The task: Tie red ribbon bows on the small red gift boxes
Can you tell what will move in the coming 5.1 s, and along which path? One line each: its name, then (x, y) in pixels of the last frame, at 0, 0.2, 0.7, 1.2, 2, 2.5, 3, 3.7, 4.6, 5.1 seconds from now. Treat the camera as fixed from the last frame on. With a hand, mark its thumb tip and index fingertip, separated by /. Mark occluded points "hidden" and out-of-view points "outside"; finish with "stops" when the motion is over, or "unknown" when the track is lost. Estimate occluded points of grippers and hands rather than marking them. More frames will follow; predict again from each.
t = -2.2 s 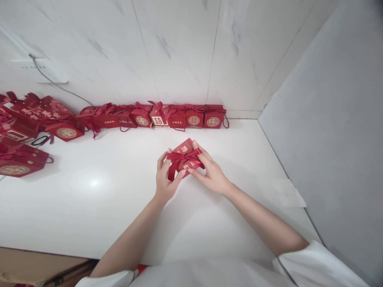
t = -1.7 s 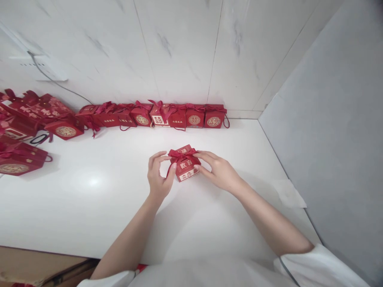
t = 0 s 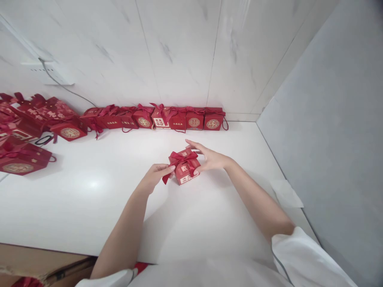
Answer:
small red gift box with ribbon bow and white label: (185, 167) (187, 168) (198, 175) (199, 170) (200, 162) (200, 166) (200, 165) (198, 170) (197, 165) (197, 165)
left hand: (175, 167)/(173, 176) (179, 174)/(177, 184) (181, 203)/(179, 202) unknown
right hand: (195, 174)/(187, 141) (197, 177)/(190, 143) (207, 187)/(202, 152) (207, 186)/(203, 159) (209, 167)/(206, 155) (209, 171)/(208, 155) (209, 173)/(207, 157) (212, 175)/(210, 160) (207, 182)/(210, 156) (208, 177)/(214, 153)

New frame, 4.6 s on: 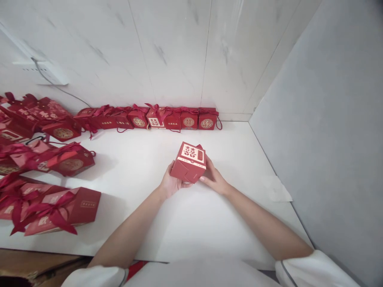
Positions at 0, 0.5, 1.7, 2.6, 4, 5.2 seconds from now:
small red gift box with ribbon bow and white label: (190, 163) (190, 162) (196, 181) stops
pinkish-red gift box with ribbon bow: (69, 210) (69, 210) (69, 210) (69, 210) (69, 210) (106, 170)
red gift box with round gold emblem: hidden hidden hidden hidden (43, 229) (82, 199)
right hand: (200, 178)/(202, 153) (201, 174)/(207, 151) (209, 168)/(203, 163) (213, 163)/(201, 169) (191, 148)/(193, 135) (72, 176)/(66, 165)

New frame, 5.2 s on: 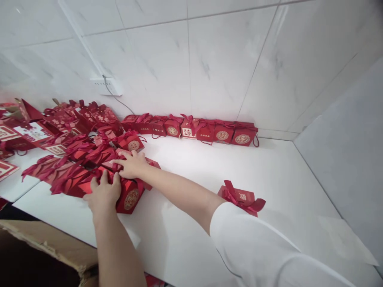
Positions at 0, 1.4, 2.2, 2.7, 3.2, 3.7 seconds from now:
pinkish-red gift box with ribbon bow: (144, 170) (249, 159) (255, 158) stops
red gift box with round gold emblem: (123, 194) (229, 155) (226, 157) stops
pinkish-red gift box with white label: hidden (129, 202) (129, 202) (123, 206) (154, 208) (187, 166)
red gift box with bright red flaps: hidden hidden (110, 188) (127, 179) (136, 174) (178, 142)
left hand: (119, 170)/(106, 171) (239, 139)/(236, 131) (164, 141)/(156, 132) unknown
right hand: (119, 171)/(115, 161) (246, 130)/(248, 131) (238, 128)/(237, 119) (145, 220)/(128, 205) (165, 213)/(153, 198) (191, 173)/(189, 156)

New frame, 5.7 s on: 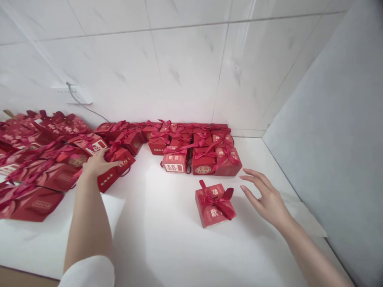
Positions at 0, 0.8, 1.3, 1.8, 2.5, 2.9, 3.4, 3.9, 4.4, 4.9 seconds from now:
small red gift box with ribbon bow and white label: (214, 205) (214, 205) (214, 205) (214, 205) (214, 205) (214, 205) (214, 205) (214, 205) (220, 209) (198, 200)
dark red gift box with gold lettering: (116, 169) (136, 157) (135, 159) (135, 158) (136, 161) stops
red gift box with cord handle: hidden hidden hidden (88, 231) (88, 231) (106, 202) (111, 148) (122, 144) stops
left hand: (123, 162)/(107, 150) (132, 132)/(115, 130) (138, 138)/(135, 142) (127, 153)/(118, 152) (89, 184)/(40, 191) (107, 178)/(95, 174) (119, 136)/(112, 133) (109, 122)/(110, 119) (204, 230)/(201, 187) (174, 191)/(174, 181)
right hand: (245, 187)/(241, 178) (239, 197)/(234, 189) (237, 196)/(231, 190) (232, 173)/(233, 158) (233, 169)/(238, 157) (232, 169)/(234, 158) (231, 167)/(232, 156) (231, 167)/(232, 156) (235, 221)/(219, 178) (226, 194)/(219, 185)

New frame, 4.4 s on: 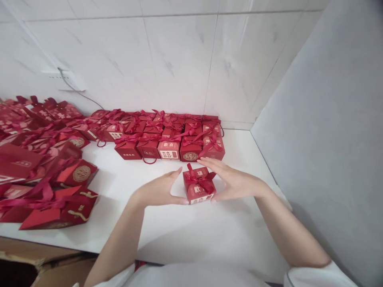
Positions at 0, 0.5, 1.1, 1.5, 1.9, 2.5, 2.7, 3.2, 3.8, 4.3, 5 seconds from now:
small red gift box with ribbon bow and white label: (199, 184) (182, 178) (185, 179) stops
left hand: (185, 203)/(186, 169) (161, 172)/(162, 164) (184, 170)/(187, 170) (182, 169)/(186, 170) (182, 172)/(185, 173) (180, 166)/(176, 160) (185, 171)/(180, 161) (185, 173)/(183, 161) (181, 172)/(183, 166) (183, 175)/(186, 171) (185, 174)/(185, 165)
right hand: (211, 194)/(201, 160) (206, 173)/(201, 166) (188, 169)/(191, 174) (189, 170)/(188, 174) (189, 167)/(191, 176) (186, 165)/(192, 174) (187, 166)/(196, 174) (186, 164)/(191, 174) (189, 171)/(195, 174) (191, 177)/(188, 172) (191, 175)/(187, 173)

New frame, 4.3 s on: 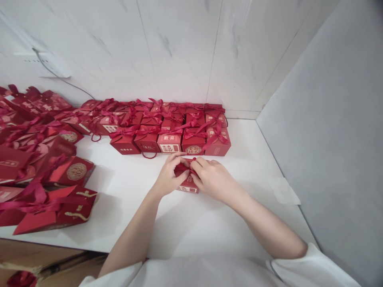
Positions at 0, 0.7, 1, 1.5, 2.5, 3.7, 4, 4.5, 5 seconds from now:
left hand: (186, 171)/(189, 166) (188, 170)/(188, 160) (188, 170)/(184, 153) (187, 169)/(184, 155) (188, 167)/(185, 155) (179, 158)/(180, 157) (184, 160)/(183, 157) (178, 159)/(174, 168) (176, 164)/(178, 162)
right hand: (195, 173)/(191, 168) (195, 171)/(190, 169) (197, 170)/(191, 169) (196, 172)/(195, 171) (199, 168)/(198, 170) (203, 151)/(208, 161) (196, 163)/(199, 163) (195, 162)/(199, 163) (200, 168)/(193, 158)

